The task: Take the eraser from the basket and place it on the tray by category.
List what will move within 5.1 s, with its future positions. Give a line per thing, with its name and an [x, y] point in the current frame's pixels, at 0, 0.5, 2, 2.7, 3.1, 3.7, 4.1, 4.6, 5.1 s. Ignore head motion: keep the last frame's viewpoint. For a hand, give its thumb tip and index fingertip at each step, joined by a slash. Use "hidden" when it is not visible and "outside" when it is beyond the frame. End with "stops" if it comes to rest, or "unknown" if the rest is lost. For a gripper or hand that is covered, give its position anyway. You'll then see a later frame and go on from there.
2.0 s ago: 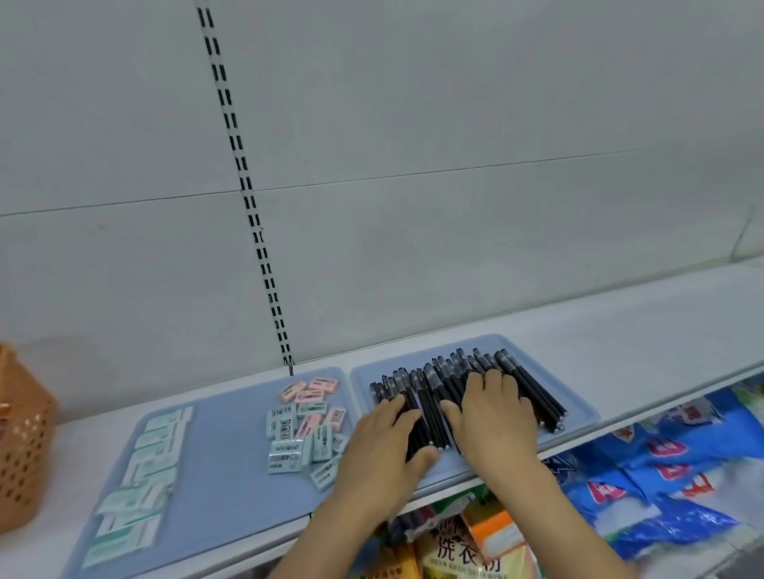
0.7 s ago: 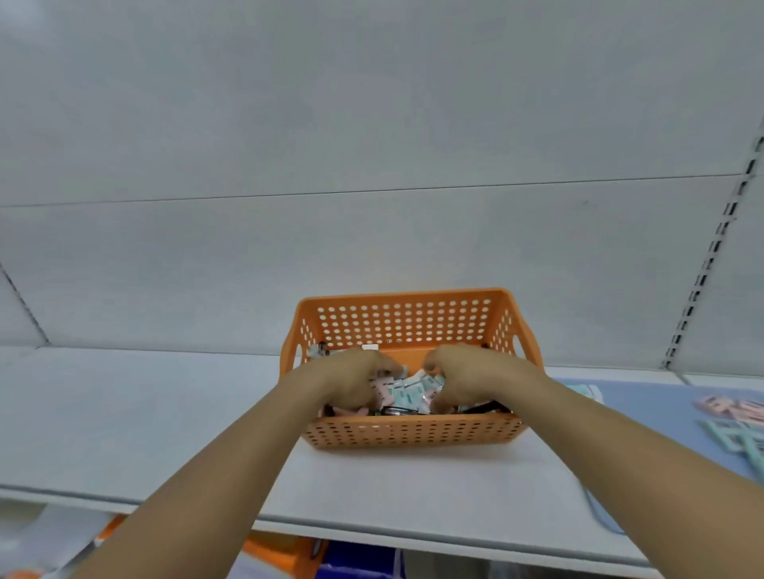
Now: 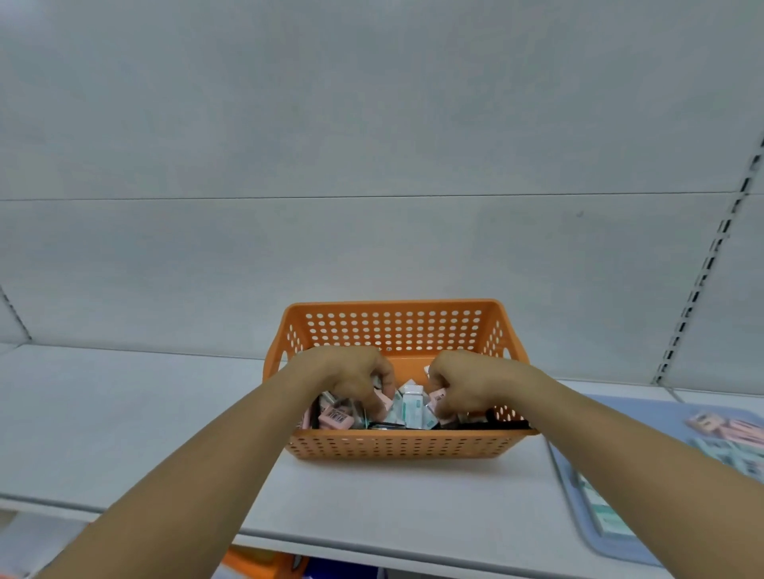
small pink eraser: [437, 401] [451, 357] [610, 401] hidden hidden hidden hidden hidden hidden
small pink eraser: [382, 402] [380, 394] [517, 331] [700, 413] [707, 425] hidden hidden hidden hidden
pair of green and white erasers: hidden [393, 406] [564, 331] outside outside [722, 402] [585, 403] [607, 410] hidden
left hand: [385, 415]/[394, 397] [383, 410]/[391, 388] [538, 323]/[536, 318] [721, 404]/[715, 395] [705, 429]/[712, 409] [650, 462]/[621, 410] [622, 472]/[594, 429] [627, 458]/[591, 415] [468, 350]/[478, 332]
right hand: [437, 413]/[442, 402] [440, 360]/[448, 356] [623, 397]/[622, 402] [743, 394]/[736, 386] outside [718, 392]/[711, 398] [584, 403]/[590, 407] [635, 425]/[627, 435] [532, 335]/[512, 331]

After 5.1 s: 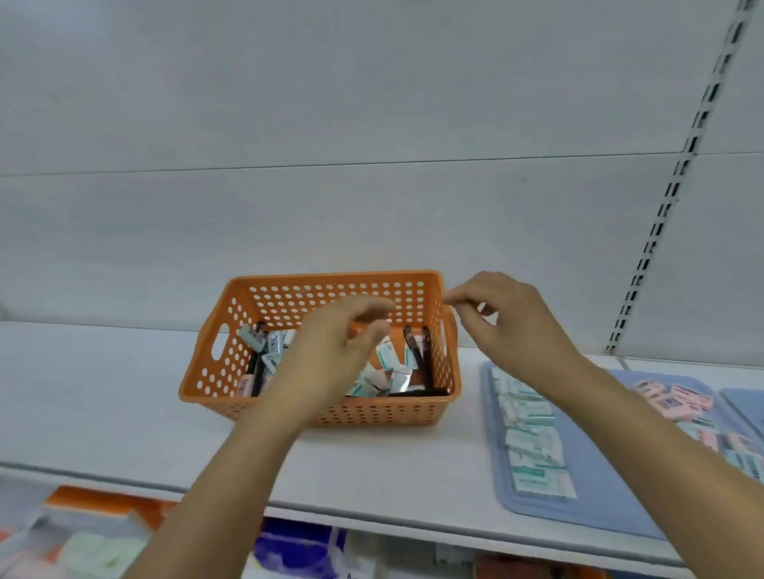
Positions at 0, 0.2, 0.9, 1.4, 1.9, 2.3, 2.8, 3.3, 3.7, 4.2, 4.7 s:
green and white eraser: hidden hidden [336, 370] [315, 329] [376, 320] [540, 367] [543, 418] [536, 413] [569, 415] [612, 426] [576, 382]
pair of green and white erasers: hidden hidden hidden [359, 375] [488, 309] [591, 432] [607, 474] [587, 476] stops
left hand: [388, 319]/[402, 302] [326, 357]/[355, 347] [342, 384]/[349, 364] [318, 336]/[326, 315] [390, 322]/[376, 311] [549, 382]/[531, 363] [550, 430]/[534, 413] [551, 427]/[525, 412] [563, 424]/[554, 413] [587, 405]/[596, 380] [573, 454]/[553, 406]
right hand: [460, 304]/[440, 300] [387, 342]/[376, 338] [355, 369]/[360, 364] [353, 377]/[361, 373] [485, 302]/[480, 301] [577, 417]/[603, 436] [578, 450]/[591, 437] [571, 405]/[571, 432] [574, 429]/[569, 419] [618, 408]/[599, 392] [583, 385]/[578, 372]

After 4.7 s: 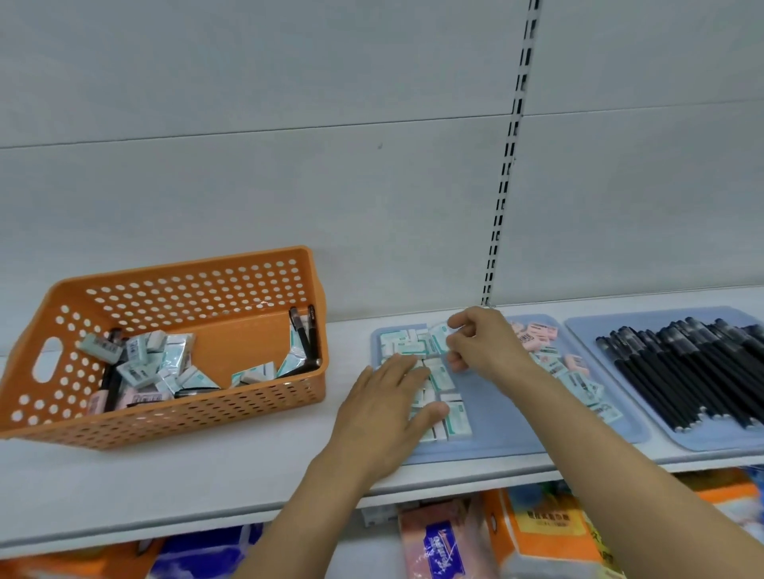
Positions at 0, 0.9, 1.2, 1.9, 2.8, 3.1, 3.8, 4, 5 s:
green and white eraser: [444, 335] hidden hidden hidden [424, 341] [424, 341] [424, 341] [424, 341] hidden
green and white eraser: [177, 355] [163, 351] [164, 357] [159, 320] [382, 408] [379, 395] [395, 379] [413, 389] [387, 403]
green and white eraser: [254, 375] [254, 375] [238, 383] [248, 305] [456, 351] [449, 353] [435, 374] hidden hidden
left hand: [442, 400]/[429, 361] [175, 356]/[183, 329] [173, 379]/[186, 349] [186, 304]/[190, 308] [389, 399]/[391, 394] [376, 389]/[379, 380] [381, 390]/[397, 363] [407, 391]/[411, 371] [292, 354]/[297, 350]
right hand: [454, 337]/[451, 326] [224, 353]/[227, 348] [224, 392]/[241, 386] [261, 294]/[246, 290] [462, 358]/[471, 359] [454, 362]/[462, 361] [456, 384]/[458, 394] [426, 388]/[422, 384] [371, 345]/[366, 340]

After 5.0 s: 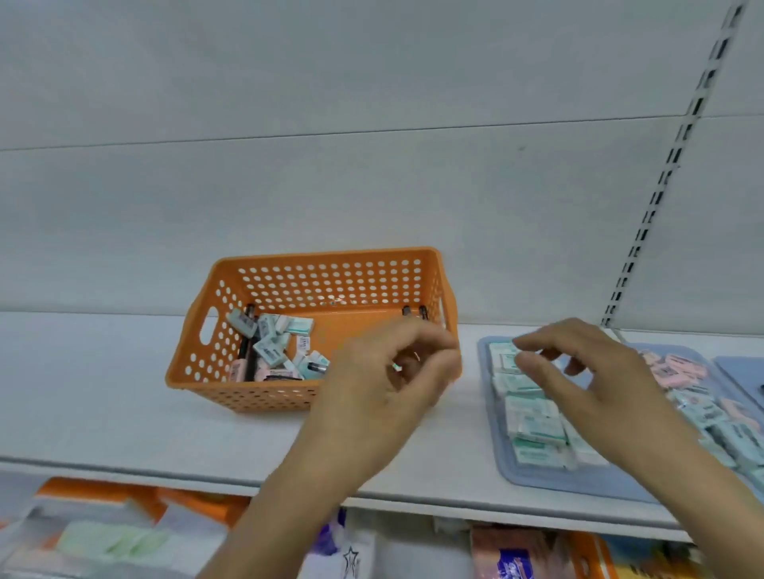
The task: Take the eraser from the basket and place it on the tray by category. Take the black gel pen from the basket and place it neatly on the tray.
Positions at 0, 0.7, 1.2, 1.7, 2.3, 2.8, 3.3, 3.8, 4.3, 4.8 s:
bunch of black gel pens: hidden [336, 373] [329, 311] [300, 322] [265, 327] [258, 324] [321, 306] [455, 267] [714, 312] outside
left hand: [463, 355]/[467, 351] [301, 372]/[315, 369] [301, 267]/[315, 282] [273, 277]/[290, 276] [230, 288]/[243, 290] [221, 282]/[234, 287] [281, 267]/[303, 264] [424, 213]/[394, 192] [598, 244]/[594, 233] outside
right hand: [521, 356]/[513, 350] [369, 385]/[378, 386] [334, 305]/[332, 314] [348, 288]/[338, 289] [337, 365]/[356, 383] [346, 372]/[359, 385] [360, 275]/[360, 300] [516, 253]/[453, 271] [664, 338]/[648, 363] outside

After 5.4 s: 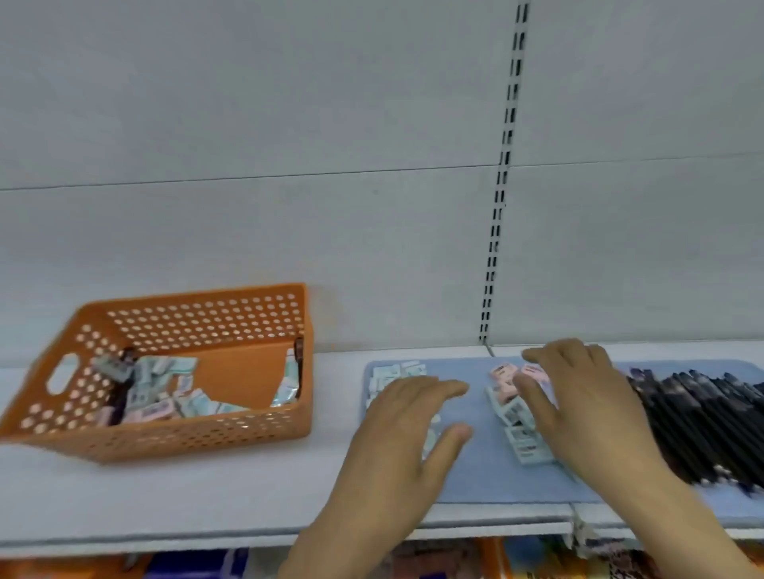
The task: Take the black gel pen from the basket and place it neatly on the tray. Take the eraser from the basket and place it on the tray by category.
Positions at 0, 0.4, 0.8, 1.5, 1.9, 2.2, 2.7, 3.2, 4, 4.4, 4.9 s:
small pink eraser: [150, 413] [150, 413] [129, 417] [147, 413] [202, 400] [228, 339] [304, 316] [535, 373] hidden hidden hidden
green and white eraser: hidden hidden hidden hidden [164, 387] [196, 318] [264, 289] [388, 322] [386, 354] [394, 361] [395, 368]
green and white eraser: hidden hidden hidden hidden hidden [249, 350] [322, 298] [420, 343] [456, 356] [446, 364] [428, 356]
left hand: [470, 421]/[472, 382] [77, 367]/[50, 334] [56, 370]/[69, 346] [61, 368]/[69, 343] [51, 368]/[37, 333] [179, 311]/[208, 321] [291, 298]/[308, 290] [401, 332]/[416, 327] [376, 355]/[387, 349] [372, 351]/[390, 348] [376, 362]/[392, 356]
right hand: [525, 389]/[534, 368] [201, 368]/[201, 361] [126, 413]/[172, 399] [147, 427]/[160, 409] [189, 386]/[188, 383] [215, 328]/[218, 320] [299, 294]/[318, 291] [538, 361]/[552, 379] [467, 348]/[463, 346] [460, 358]/[459, 351] [445, 350]/[440, 340]

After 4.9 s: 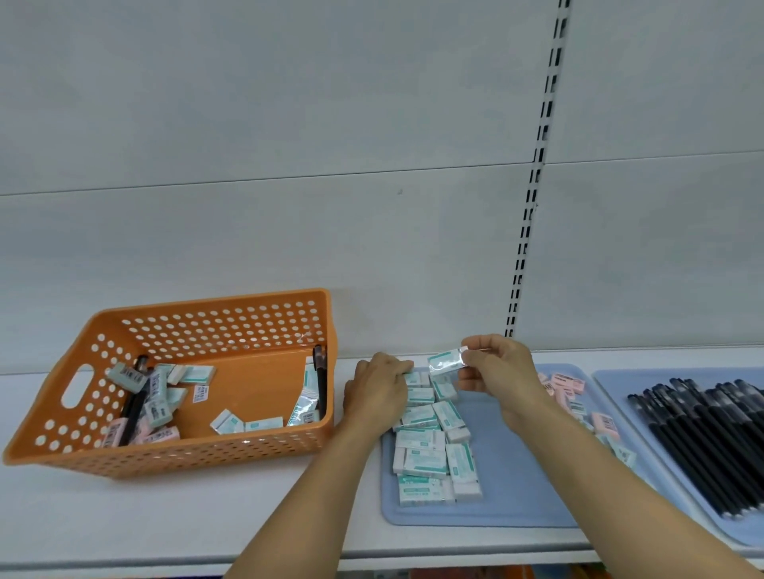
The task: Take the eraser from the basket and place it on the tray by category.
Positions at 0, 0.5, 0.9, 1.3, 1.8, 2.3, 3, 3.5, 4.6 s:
green and white eraser: [446, 362] [421, 354] [417, 373] [420, 382] [420, 382] [420, 382] [420, 382] hidden hidden
small pink eraser: hidden hidden hidden hidden hidden [158, 436] [158, 436] [158, 436] [162, 397]
left hand: [394, 370]/[410, 363] [406, 388]/[390, 351] [411, 387]/[398, 357] [421, 388]/[412, 361] [425, 394]/[411, 365] [435, 416]/[413, 375] [422, 494]/[414, 414] [186, 401]/[217, 378] [170, 415]/[170, 403]
right hand: [467, 358]/[462, 348] [437, 351]/[432, 341] [428, 364]/[419, 366] [449, 391]/[447, 371] [464, 382]/[444, 391] [448, 383]/[446, 374] [436, 475]/[435, 424] [240, 411]/[230, 392] [256, 429]/[256, 425]

